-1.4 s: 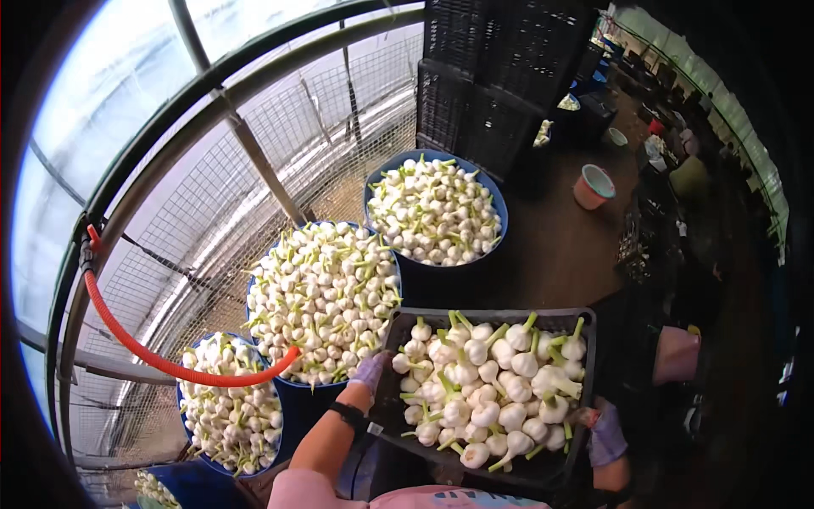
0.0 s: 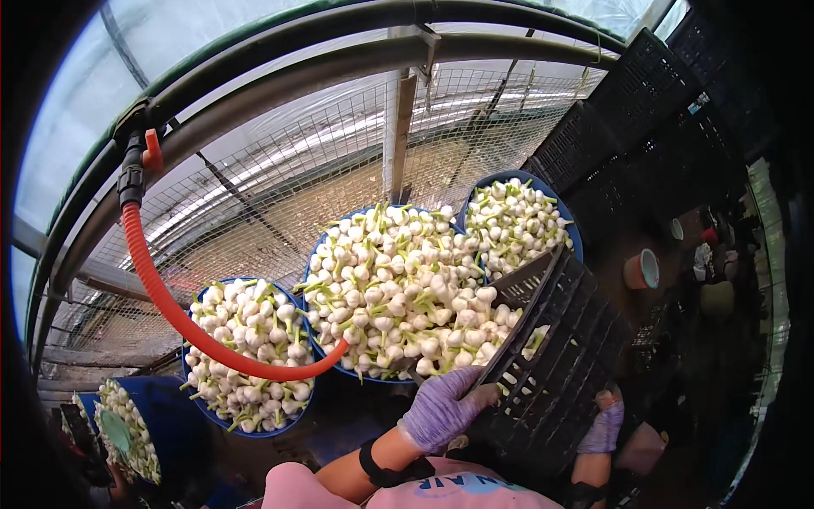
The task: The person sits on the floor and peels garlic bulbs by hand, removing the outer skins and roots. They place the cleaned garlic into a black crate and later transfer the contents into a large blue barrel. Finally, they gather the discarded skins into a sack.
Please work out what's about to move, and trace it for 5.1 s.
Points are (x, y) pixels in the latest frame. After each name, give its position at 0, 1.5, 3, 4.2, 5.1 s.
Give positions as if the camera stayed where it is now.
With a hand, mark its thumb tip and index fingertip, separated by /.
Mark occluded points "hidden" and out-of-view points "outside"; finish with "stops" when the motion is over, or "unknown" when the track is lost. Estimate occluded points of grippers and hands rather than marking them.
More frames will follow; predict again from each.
black plastic crate: (547, 363) (461, 275) (353, 296) (451, 221) (379, 220)
left hand: (495, 394)/(491, 382) (410, 376)/(413, 363) (336, 395)/(347, 385) (388, 261)/(395, 265) (317, 274)/(326, 273)
right hand: (602, 386)/(599, 374) (527, 251)/(524, 211) (390, 252)/(378, 233) (511, 192)/(504, 175) (435, 191)/(432, 170)

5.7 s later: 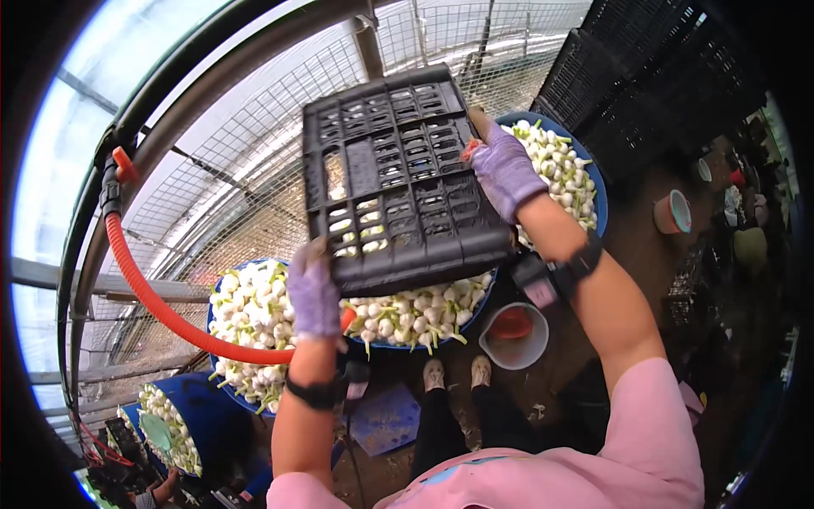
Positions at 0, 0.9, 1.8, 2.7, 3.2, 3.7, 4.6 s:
black plastic crate: (401, 182) (553, 296) outside (573, 494) stops
left hand: (320, 244)/(330, 244) (406, 357)/(395, 313) outside/(616, 504) (573, 506)/(585, 502) outside outside outside
right hand: (465, 145)/(460, 121) (562, 369)/(609, 336) outside outside outside outside outside

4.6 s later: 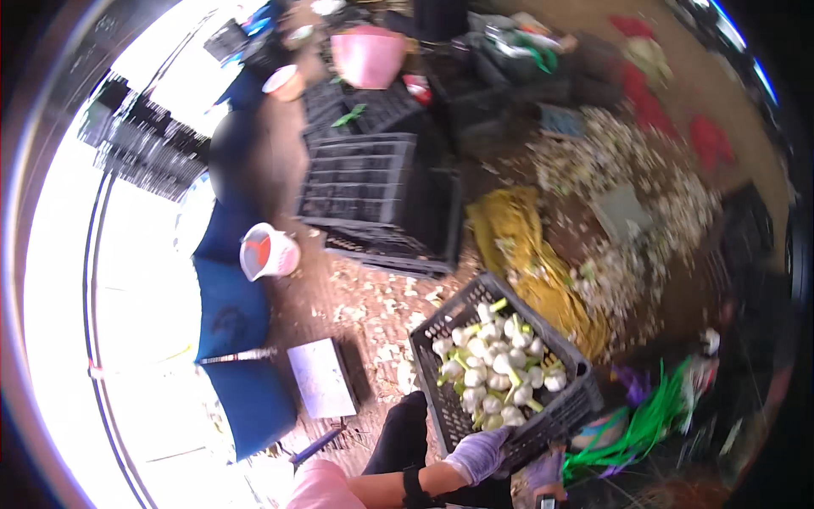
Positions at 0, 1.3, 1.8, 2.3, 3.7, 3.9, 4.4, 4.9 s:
black plastic crate: (505, 375) (186, 194) (159, 211) (155, 200) (155, 213) (156, 212) (160, 202) (132, 299)
left hand: (507, 445)/(506, 434) (148, 212)/(150, 211) (154, 237)/(156, 233) (159, 224)/(162, 220) (144, 226)/(147, 227) (145, 225)/(149, 225) (139, 219)/(143, 224) (125, 315)/(129, 315)
right hand: (554, 436)/(540, 422) (203, 165)/(197, 173) (147, 195)/(146, 192) (134, 185)/(132, 185) (163, 187)/(158, 186) (162, 187)/(159, 185) (162, 175)/(159, 172) (133, 270)/(128, 272)

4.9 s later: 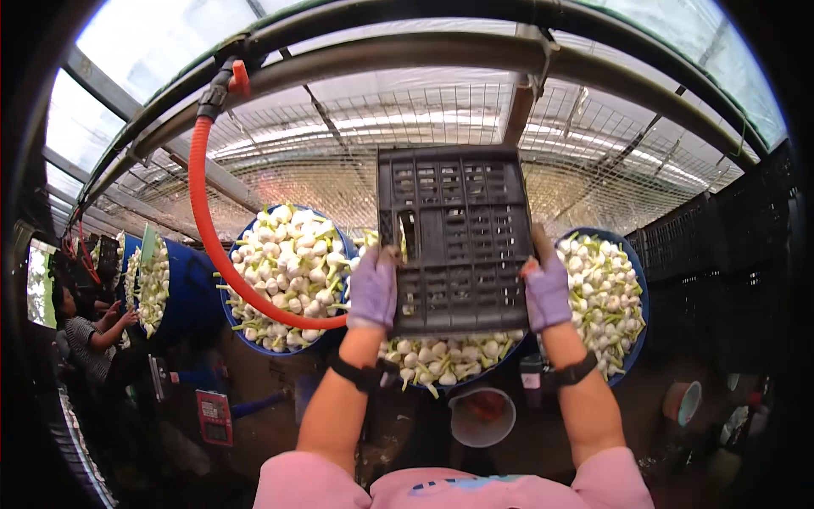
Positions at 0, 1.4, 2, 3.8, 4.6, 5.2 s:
black plastic crate: (455, 242) (235, 462) (181, 288) (199, 276) (215, 245) (194, 264)
left hand: (391, 256)/(397, 257) (218, 475)/(217, 462) (160, 307)/(154, 296) (166, 299)/(167, 291) (194, 274)/(193, 265) (190, 297)/(176, 272)
right hand: (529, 270)/(537, 227) (300, 485)/(287, 450) (211, 267)/(196, 242) (205, 251)/(200, 236) (244, 230)/(239, 207) (274, 318)/(282, 290)

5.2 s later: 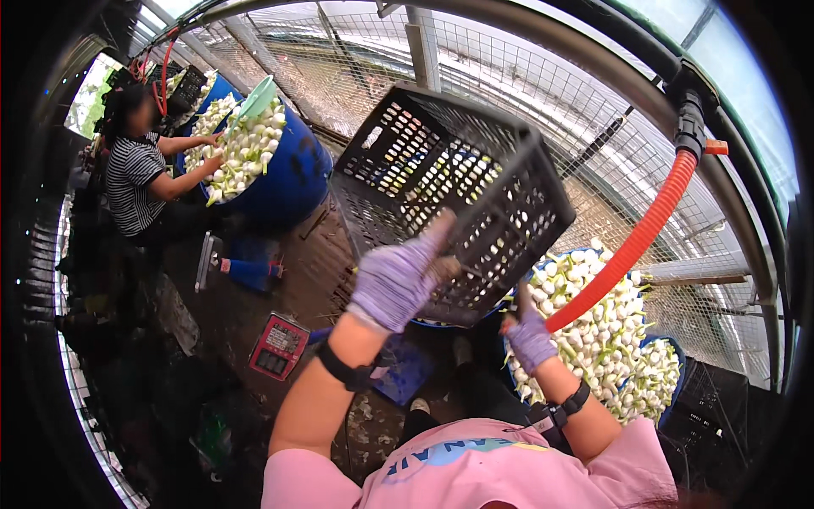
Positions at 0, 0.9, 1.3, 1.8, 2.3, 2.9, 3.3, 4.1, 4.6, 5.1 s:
black plastic crate: (452, 204) (431, 234) stops
left hand: (449, 265)/(445, 215) (377, 507)/(361, 493) outside outside outside outside outside outside outside outside
right hand: (504, 318)/(516, 285) (371, 504)/(369, 494) outside outside outside (247, 475)/(247, 472) outside outside outside (297, 507)/(297, 500)

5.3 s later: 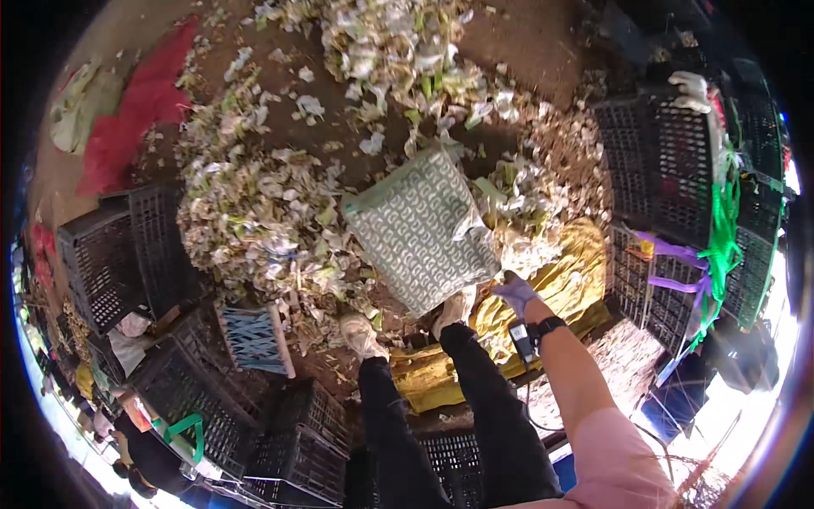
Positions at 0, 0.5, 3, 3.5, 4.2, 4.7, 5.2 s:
green patterned cushion stool: (422, 232) (376, 204) (651, 364) hidden hidden hidden hidden
left hand: outside (342, 503)/(340, 496) (230, 451)/(230, 442) (306, 483)/(294, 462) (225, 387)/(228, 367) (228, 360)/(222, 346) (227, 274)/(230, 267)
right hand: (493, 287)/(496, 277) (424, 229)/(447, 199) (606, 445)/(604, 430) (712, 285)/(708, 250) (725, 76)/(708, 66) (681, 68)/(665, 67) unknown

